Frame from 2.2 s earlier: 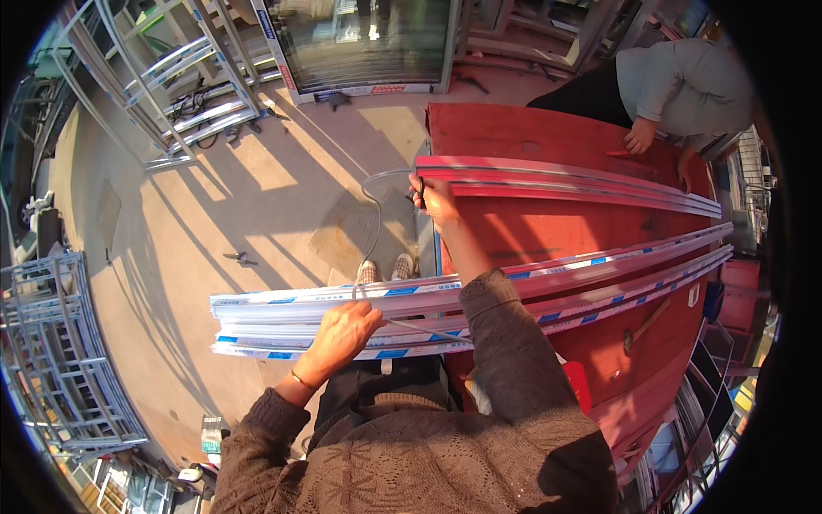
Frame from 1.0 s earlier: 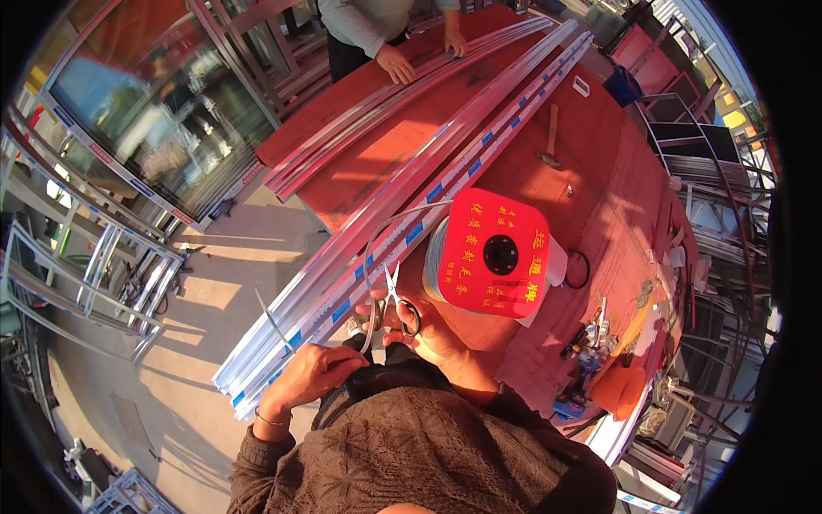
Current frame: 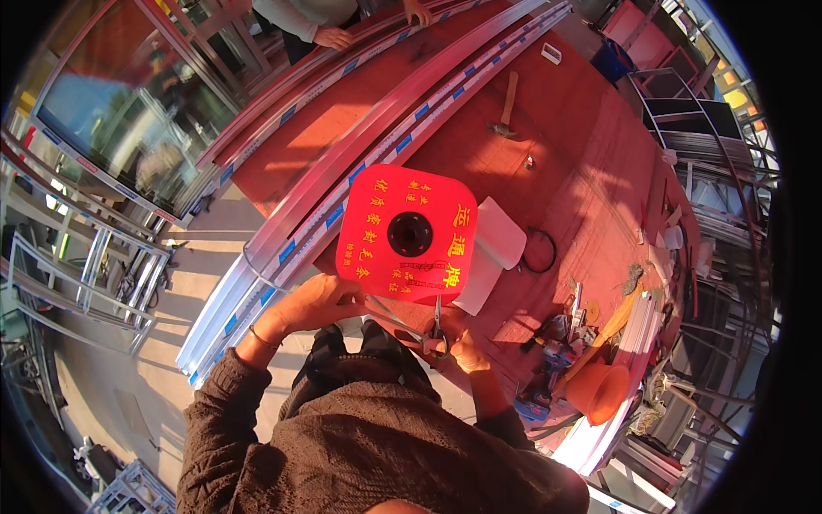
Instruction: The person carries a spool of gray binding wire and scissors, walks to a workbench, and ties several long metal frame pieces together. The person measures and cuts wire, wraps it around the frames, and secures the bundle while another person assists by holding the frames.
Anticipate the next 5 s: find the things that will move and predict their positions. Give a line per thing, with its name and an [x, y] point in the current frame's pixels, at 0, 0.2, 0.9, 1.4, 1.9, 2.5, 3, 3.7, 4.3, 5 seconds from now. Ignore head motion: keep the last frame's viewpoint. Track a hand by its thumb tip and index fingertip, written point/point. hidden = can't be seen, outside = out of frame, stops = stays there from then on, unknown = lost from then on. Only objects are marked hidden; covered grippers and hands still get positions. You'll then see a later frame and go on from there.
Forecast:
red spool of gray strip: [408, 235] [408, 235] [408, 235] [408, 235] [411, 238] [395, 256] [394, 253] [405, 245] stops
small black-handled scissors: [435, 330] [464, 315] [480, 247] [477, 248] [462, 276] [445, 309] [442, 342] [462, 366] [479, 368] [474, 375]
loose gray binding strip: [389, 317] [413, 304] [471, 182] [332, 209] hidden hidden hidden hidden hidden hidden
left hand: [363, 312]/[356, 307] [379, 287]/[375, 284] [459, 154]/[465, 158] [326, 211]/[330, 213] [368, 288]/[370, 288] [385, 309]/[378, 302] [381, 295]/[386, 301] [375, 287]/[367, 292] [371, 289]/[376, 286] [374, 291]/[371, 293]
right hand: [431, 347]/[428, 333] [474, 314]/[471, 305] [480, 238]/[476, 235] [470, 246]/[468, 239] [472, 253]/[473, 243] [450, 301]/[446, 296] [439, 336]/[443, 334] [465, 358]/[462, 355] [484, 363]/[483, 359] [474, 376]/[472, 369]

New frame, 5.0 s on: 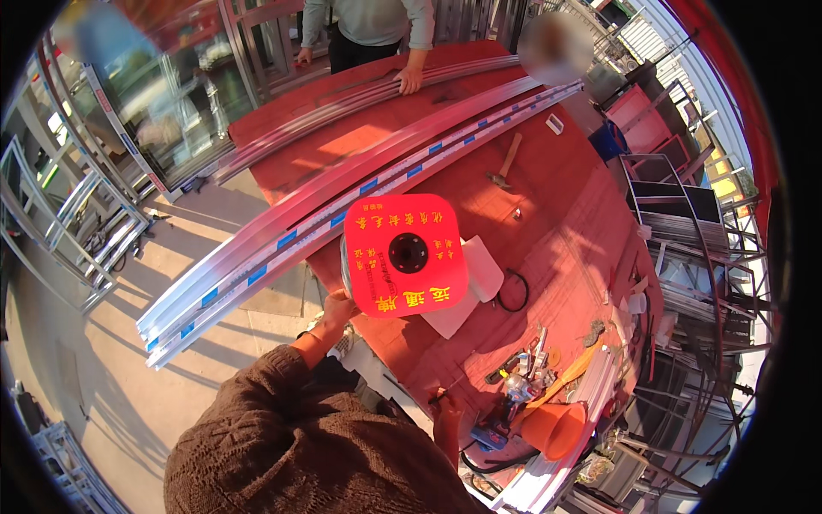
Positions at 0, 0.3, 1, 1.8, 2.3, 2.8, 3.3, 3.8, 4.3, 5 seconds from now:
red spool of gray strip: [405, 254] [403, 255] [391, 251] [410, 255] [399, 255] [378, 295] [337, 374] [260, 439] [259, 472] [277, 487]
small black-handled scissors: [441, 394] [436, 404] [426, 401] [414, 406] [405, 416] [448, 413] [408, 418] [270, 473] [260, 491] [284, 511]
left hand: [361, 296]/[358, 297] [354, 299]/[351, 296] [340, 284]/[332, 286] [402, 268]/[398, 258] [411, 262]/[400, 252] [388, 281]/[374, 287] [341, 376]/[342, 384] [262, 443]/[274, 448] [242, 472]/[261, 475] [273, 492]/[290, 489]
right hand: [441, 395]/[439, 388] [438, 398]/[435, 393] [422, 396]/[416, 393] [413, 404]/[411, 401] [397, 414]/[398, 410] [429, 409]/[431, 405] [385, 404]/[386, 389] [282, 463]/[275, 450] [316, 463]/[310, 453] [336, 467]/[329, 462]

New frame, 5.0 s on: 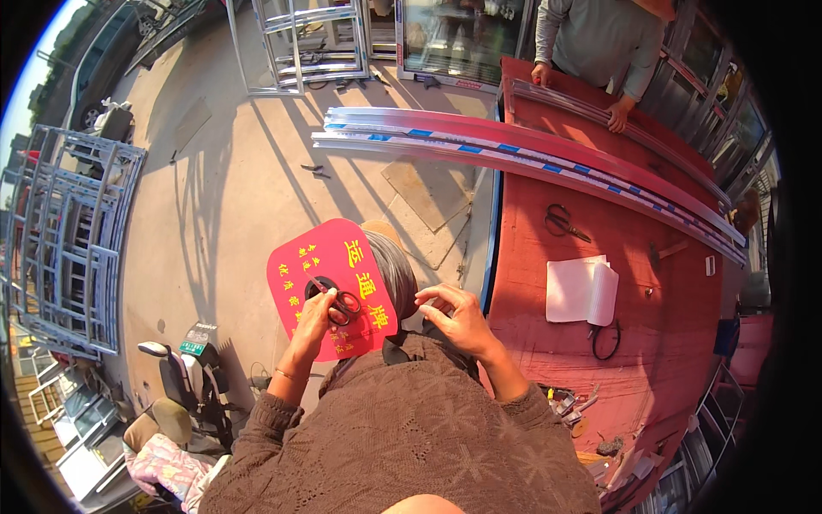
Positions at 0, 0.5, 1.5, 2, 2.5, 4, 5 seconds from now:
red spool of gray strip: [337, 290] [283, 301] [306, 282] [330, 274] [329, 285] [344, 318] [261, 333]
small black-handled scissors: [334, 302] [267, 308] [519, 296] [542, 326] [542, 326] [542, 326] hidden
left hand: [331, 289]/[345, 303] [271, 301]/[286, 308] [292, 276]/[305, 290] [318, 267]/[324, 283] [324, 274]/[323, 288] [338, 313]/[342, 325] [271, 321]/[283, 333]
right hand: [423, 308]/[421, 299] [285, 307]/[286, 297] [511, 294]/[517, 295] [485, 353]/[488, 352] [424, 405]/[418, 406] [518, 421]/[521, 431] [533, 320]/[529, 332]

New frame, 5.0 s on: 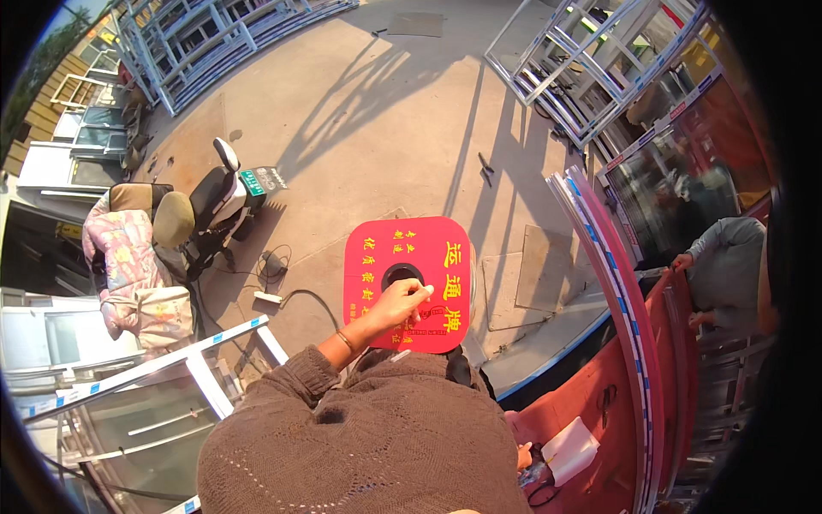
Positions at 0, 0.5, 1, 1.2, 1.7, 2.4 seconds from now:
red spool of gray strip: [407, 284] [336, 271] [284, 287] [256, 280] [177, 200] [196, 182]
left hand: [432, 288]/[425, 303] [355, 257]/[360, 275] [269, 288]/[279, 291] [237, 279]/[243, 280] [168, 198]/[171, 194] [189, 171]/[194, 172]
right hand: [532, 440]/[520, 443] [545, 354]/[547, 351] [497, 239]/[496, 243] [461, 224]/[462, 229] [441, 236]/[442, 242] [414, 174]/[416, 182]

